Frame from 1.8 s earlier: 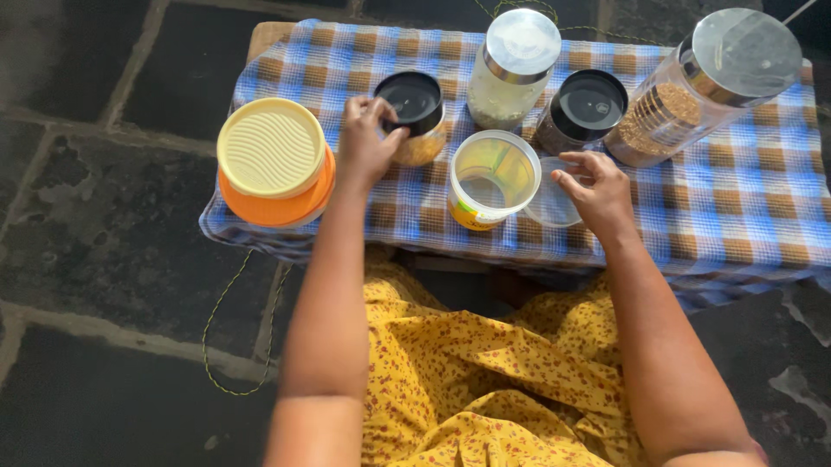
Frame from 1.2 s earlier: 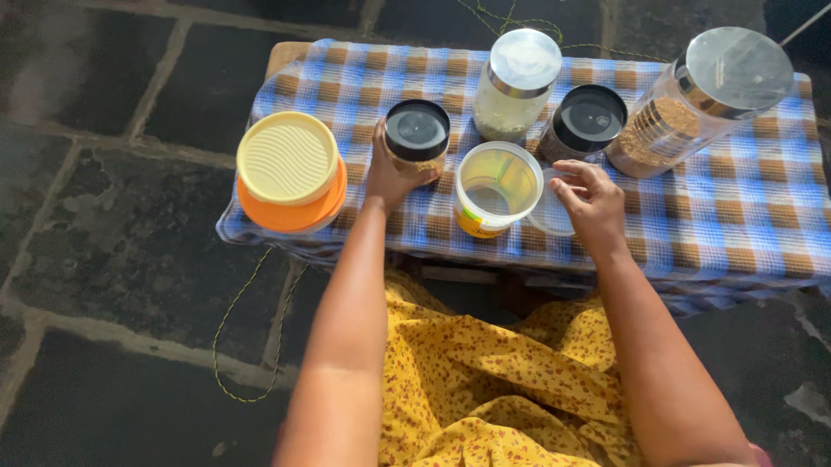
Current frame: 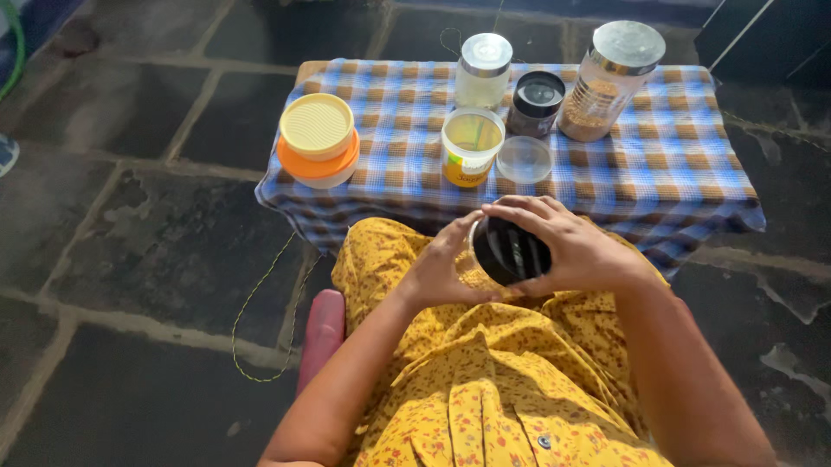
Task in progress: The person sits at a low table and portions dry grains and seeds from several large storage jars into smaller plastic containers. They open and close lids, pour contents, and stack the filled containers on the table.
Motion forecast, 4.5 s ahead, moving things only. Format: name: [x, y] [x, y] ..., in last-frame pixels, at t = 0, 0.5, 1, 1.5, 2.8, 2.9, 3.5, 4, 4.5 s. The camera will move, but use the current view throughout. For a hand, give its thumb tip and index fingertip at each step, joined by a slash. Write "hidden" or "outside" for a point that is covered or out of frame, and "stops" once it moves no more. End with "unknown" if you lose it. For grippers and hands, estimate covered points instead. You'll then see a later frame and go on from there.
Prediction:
small clear plastic jar: [475, 259] [488, 245] [473, 233] [475, 238] [472, 229] [473, 229] [515, 209] [556, 91] [531, 95]
black screw lid: [512, 249] [600, 172] [595, 197] [574, 196] stops
small black spoon: hidden [510, 239] [491, 221] [492, 226] [584, 186] [586, 183] [586, 185] hidden hidden
left hand: [497, 296]/[481, 208] [495, 289]/[468, 204] [485, 273]/[449, 199] [482, 275]/[452, 203] [482, 269]/[449, 196] [483, 268]/[449, 195] [522, 246]/[493, 164] [460, 137]/[460, 127] [460, 131]/[466, 121]
right hand: [520, 296]/[487, 200] [637, 167]/[600, 151] [613, 181]/[607, 184] [513, 226]/[510, 202] [599, 180]/[606, 166] [593, 173]/[603, 164] [553, 198]/[520, 194] [574, 101]/[580, 85] [534, 116]/[564, 81]

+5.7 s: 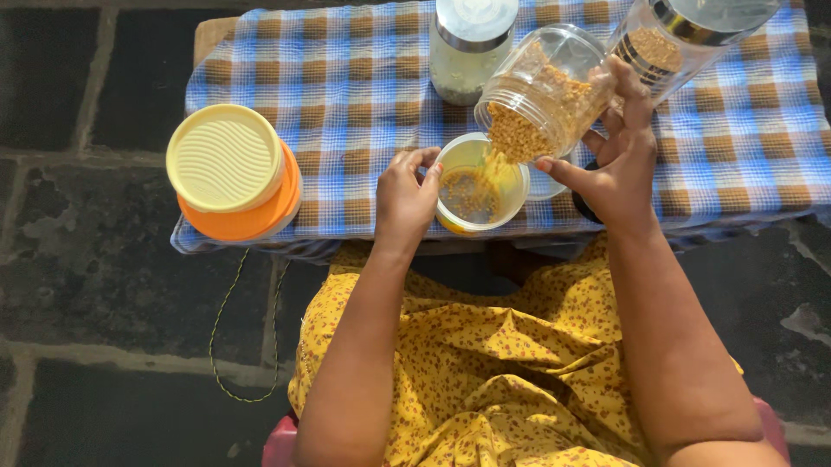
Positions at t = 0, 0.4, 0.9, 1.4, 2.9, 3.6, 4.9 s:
small clear plastic jar: [543, 93] [539, 92] [531, 103] [528, 109] [472, 143] [444, 161] [482, 129]
plastic tub with yellow label: [479, 185] [479, 184] [476, 184] [477, 184] [472, 182] [468, 188] [404, 159]
left hand: [439, 166]/[436, 151] [440, 165]/[436, 152] [438, 163]/[435, 150] [439, 162]/[436, 151] [436, 157]/[434, 143] [431, 153]/[430, 140] [354, 148]/[355, 133]
right hand: [536, 164]/[610, 72] [535, 162]/[608, 71] [534, 162]/[610, 72] [531, 163]/[611, 72] [507, 184]/[572, 87] [500, 188]/[517, 124] [521, 119]/[517, 115]

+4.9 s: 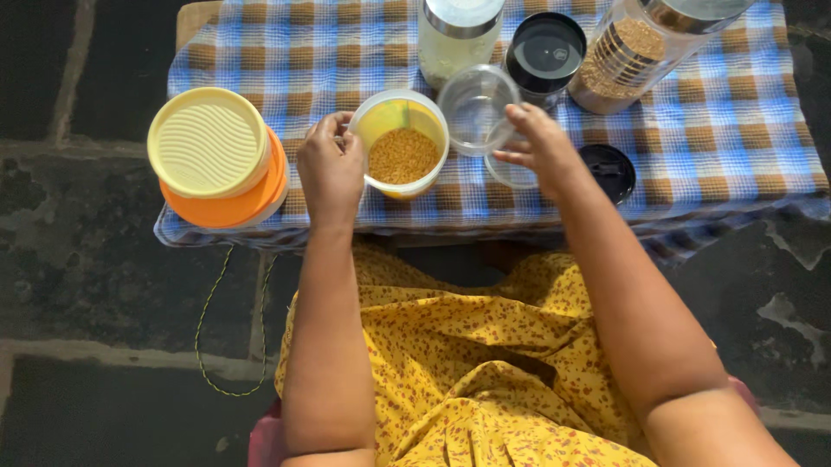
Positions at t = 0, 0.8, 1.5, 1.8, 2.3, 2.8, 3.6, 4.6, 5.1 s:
small clear plastic jar: [478, 110] [462, 112] [462, 112] [462, 112] [462, 112] [462, 112] [462, 112] [491, 127] [477, 148]
plastic tub with yellow label: [399, 145] [419, 170] [430, 181] [435, 200] [432, 202] [435, 202] [441, 197] [330, 119] [312, 105]
translucent round lid: [515, 169] [513, 177] [477, 163] [439, 165] [427, 168] [429, 174] [438, 165] [317, 81] [296, 62]
left hand: [348, 133]/[349, 119] [377, 145]/[379, 138] [398, 141]/[402, 137] [414, 148]/[406, 137] [407, 142]/[403, 137] [408, 142]/[403, 138] [449, 223]/[413, 129] [367, 122]/[292, 130] [484, 172]/[434, 120]
right hand: [514, 106]/[511, 104] [509, 193]/[512, 190] [532, 132]/[505, 135] [498, 133]/[482, 125] [476, 145]/[471, 117] [472, 139]/[463, 126] [467, 157]/[479, 130] [476, 162]/[489, 127] [496, 164]/[487, 154]

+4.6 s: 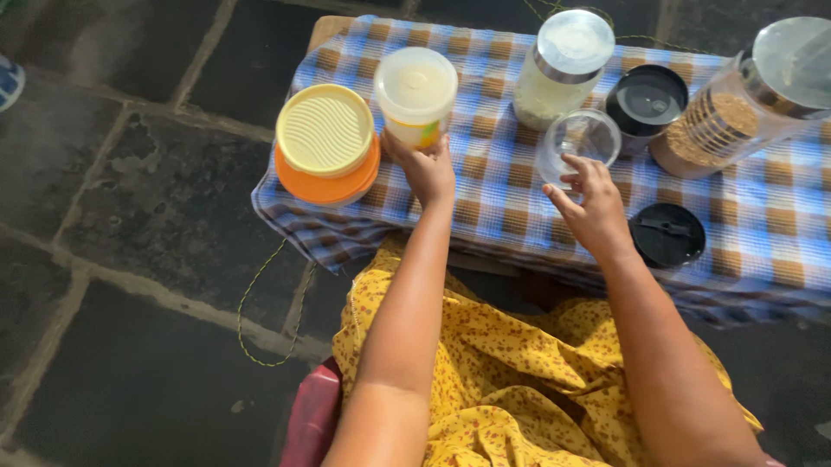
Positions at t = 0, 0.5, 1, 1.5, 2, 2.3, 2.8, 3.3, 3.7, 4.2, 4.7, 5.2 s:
small clear plastic jar: [576, 150] [555, 169] [536, 162] [509, 154] stops
plastic tub with yellow label: [415, 119] [403, 104] stops
translucent round lid: [415, 83] [401, 62] stops
clear jar of dark brown seeds: [632, 134] [632, 134] [632, 134] [632, 134] [632, 134] [619, 116] [605, 151] [570, 201] [577, 213] [580, 207] [588, 191] [593, 192]
black screw lid: [648, 99] [648, 99] [648, 99] [648, 99] [648, 99] [643, 82] [625, 119] [585, 170] [593, 189] [594, 180] [661, 170] [642, 174]
left hand: [448, 129]/[379, 122] [547, 198]/[508, 140] [532, 207]/[494, 128] [508, 200]/[474, 112] [576, 199]/[568, 148] [582, 222]/[577, 176] [584, 232]/[556, 160] [588, 226]/[535, 157] [583, 240]/[558, 163] [592, 236]/[565, 166] [590, 242]/[557, 163] [588, 241]/[552, 162]
right hand: [545, 185]/[564, 155] [564, 190]/[557, 180] [652, 155]/[647, 150] [644, 148]/[674, 111] [655, 135]/[659, 148] [614, 149]/[643, 108] [613, 149]/[624, 142] [551, 198]/[614, 128] [578, 237]/[583, 146] [571, 170]/[583, 143] [569, 173]/[590, 135] [626, 201]/[642, 188]

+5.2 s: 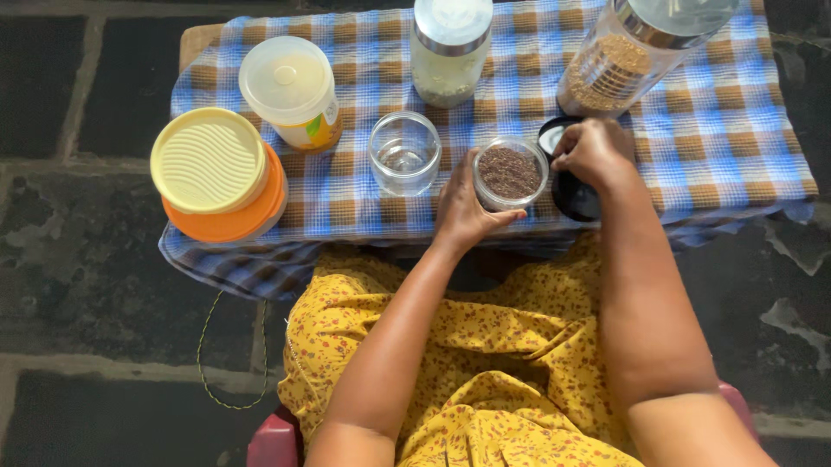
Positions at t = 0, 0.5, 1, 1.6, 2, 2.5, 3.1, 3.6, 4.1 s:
small clear plastic jar: [404, 153] [404, 153] [404, 153] [410, 148] [463, 172] [474, 180] stops
clear jar of dark brown seeds: [509, 175] [499, 165] [503, 152] [515, 102] [520, 95] [521, 93] [500, 98] [500, 104] [508, 100]
black screw lid: [561, 139] [548, 118] [542, 156] stops
left hand: [526, 217]/[472, 146] [519, 204]/[458, 142] [526, 199]/[457, 128] [442, 182]/[358, 107] [488, 210]/[426, 138] [476, 220]/[426, 146] [448, 144]/[440, 113] [449, 132]/[457, 117] [453, 133]/[458, 116]
right hand: [553, 168]/[565, 151] [581, 111]/[573, 113] [548, 114]/[533, 125] [550, 109]/[532, 105] [546, 115]/[546, 92] [540, 128]/[559, 74] [527, 137]/[555, 65] [523, 146]/[553, 66] [523, 148]/[559, 61]

